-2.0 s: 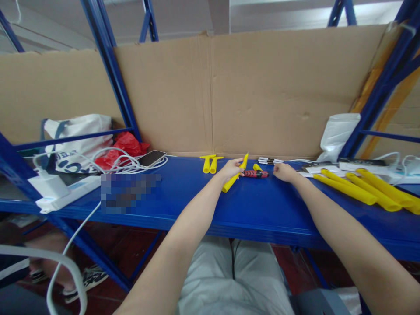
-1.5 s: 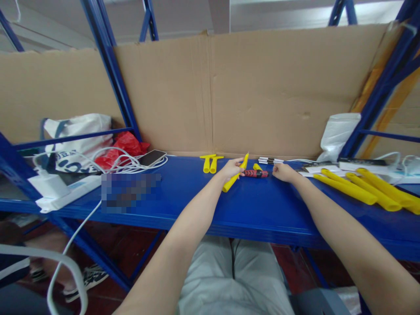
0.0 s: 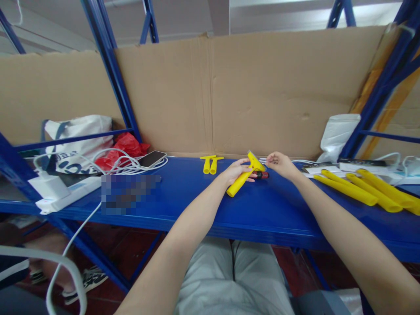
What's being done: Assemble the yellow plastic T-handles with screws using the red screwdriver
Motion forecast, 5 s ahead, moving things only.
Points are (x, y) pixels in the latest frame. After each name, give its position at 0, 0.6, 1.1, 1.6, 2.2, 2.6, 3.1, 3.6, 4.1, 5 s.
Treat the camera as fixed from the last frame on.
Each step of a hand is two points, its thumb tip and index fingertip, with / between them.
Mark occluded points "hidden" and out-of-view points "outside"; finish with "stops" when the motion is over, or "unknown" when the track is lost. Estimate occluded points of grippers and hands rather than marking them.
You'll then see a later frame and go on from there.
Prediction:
yellow T-shaped scraper handle: (243, 178) (244, 179) (244, 179) (241, 176) (235, 175) stops
red and black screwdriver: (258, 175) (258, 175) (258, 175) (254, 175) (260, 162) (275, 155) (274, 152) (273, 152) (270, 152) (269, 150)
left hand: (251, 170)/(251, 159) (254, 171)/(256, 159) (256, 173)/(256, 160) (247, 168)/(245, 158) (239, 167)/(238, 160) (241, 172)/(242, 165) (242, 173)/(243, 166) (243, 173)/(245, 166) (242, 172)/(242, 165) (240, 172)/(240, 163)
right hand: (266, 164)/(267, 161) (257, 159)/(262, 157) (258, 159)/(261, 158) (259, 174)/(265, 174) (266, 156)/(271, 161) (285, 141)/(290, 149) (287, 140)/(291, 148) (285, 140)/(289, 148) (281, 141)/(284, 143) (284, 139)/(284, 142)

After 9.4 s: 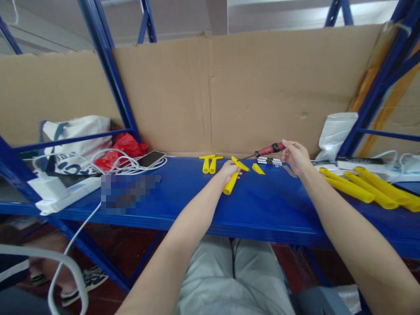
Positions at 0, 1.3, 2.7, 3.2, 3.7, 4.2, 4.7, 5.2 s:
red and black screwdriver: (267, 150) (268, 153) (266, 162) (268, 168) (269, 173) (271, 176) stops
left hand: (240, 170)/(238, 162) (239, 171)/(238, 162) (238, 166)/(234, 157) (236, 170)/(238, 157) (237, 173)/(239, 163) (234, 168)/(238, 159) (235, 163)/(235, 159) (233, 163)/(234, 158)
right hand: (281, 138)/(285, 144) (279, 142)/(283, 151) (276, 152)/(279, 157) (277, 160)/(279, 168) (277, 165)/(284, 173) (284, 169)/(289, 172) (275, 161)/(273, 158) (278, 158)/(276, 160)

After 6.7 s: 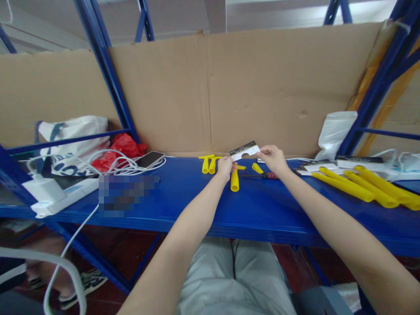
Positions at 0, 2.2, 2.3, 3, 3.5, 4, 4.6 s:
yellow T-shaped scraper handle: (235, 177) (216, 159) (216, 159) (237, 161) (259, 175) (254, 172) (257, 175)
left hand: (232, 159)/(235, 158) (210, 154)/(210, 154) (211, 154)/(211, 155) (232, 152)/(235, 152) (232, 149)/(239, 150) (231, 148)/(236, 152) (239, 156)/(240, 155)
right hand: (257, 152)/(257, 152) (262, 154)/(267, 154) (262, 155)/(266, 155) (255, 157)/(259, 158) stops

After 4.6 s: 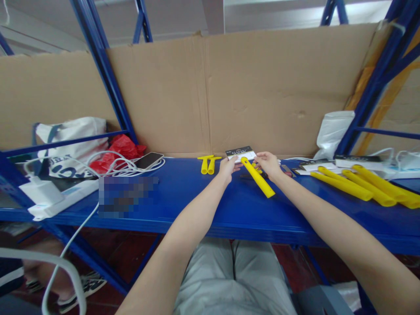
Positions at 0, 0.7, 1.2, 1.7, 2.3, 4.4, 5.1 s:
yellow T-shaped scraper handle: (256, 175) (256, 175) (282, 164) (346, 179) (350, 178) stops
black and white packaging card: (240, 155) (238, 157) (271, 142) (325, 157) (334, 162) (326, 162) (326, 162)
yellow T-shaped scraper handle: (211, 164) (211, 164) (211, 164) (211, 164) (213, 163) (229, 168) (231, 172)
silver metal scraper blade: (288, 171) (288, 171) (288, 171) (288, 171) (288, 171) hidden (264, 157)
left hand: (238, 156)/(239, 155) (236, 159)/(233, 152) (235, 160)/(227, 153) (236, 162)/(230, 156) (222, 170)/(216, 162) (230, 169)/(228, 167) (238, 174)/(240, 168)
right hand: (252, 156)/(256, 156) (245, 168)/(240, 164) (273, 157)/(267, 150) (322, 163)/(328, 160) (311, 158)/(317, 156) unknown

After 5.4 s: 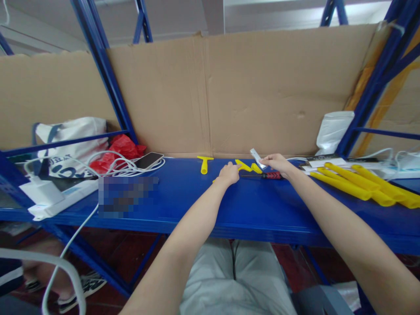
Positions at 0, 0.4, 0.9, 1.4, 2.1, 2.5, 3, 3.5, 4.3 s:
yellow T-shaped scraper handle: (232, 172) (240, 169) (239, 170) (239, 169) (237, 170) (237, 169) (240, 171) (240, 172) (232, 174)
silver metal scraper blade: (258, 158) (256, 159) (254, 159) (254, 159) (254, 161) (254, 161) (260, 163) (262, 166) (247, 168)
left hand: (237, 172)/(241, 165) (243, 170)/(250, 163) (245, 171)/(252, 164) (248, 169)/(253, 162) (246, 168)/(252, 162) (245, 169)/(252, 162) (251, 170)/(258, 164) (252, 171)/(258, 164) (244, 173)/(248, 168)

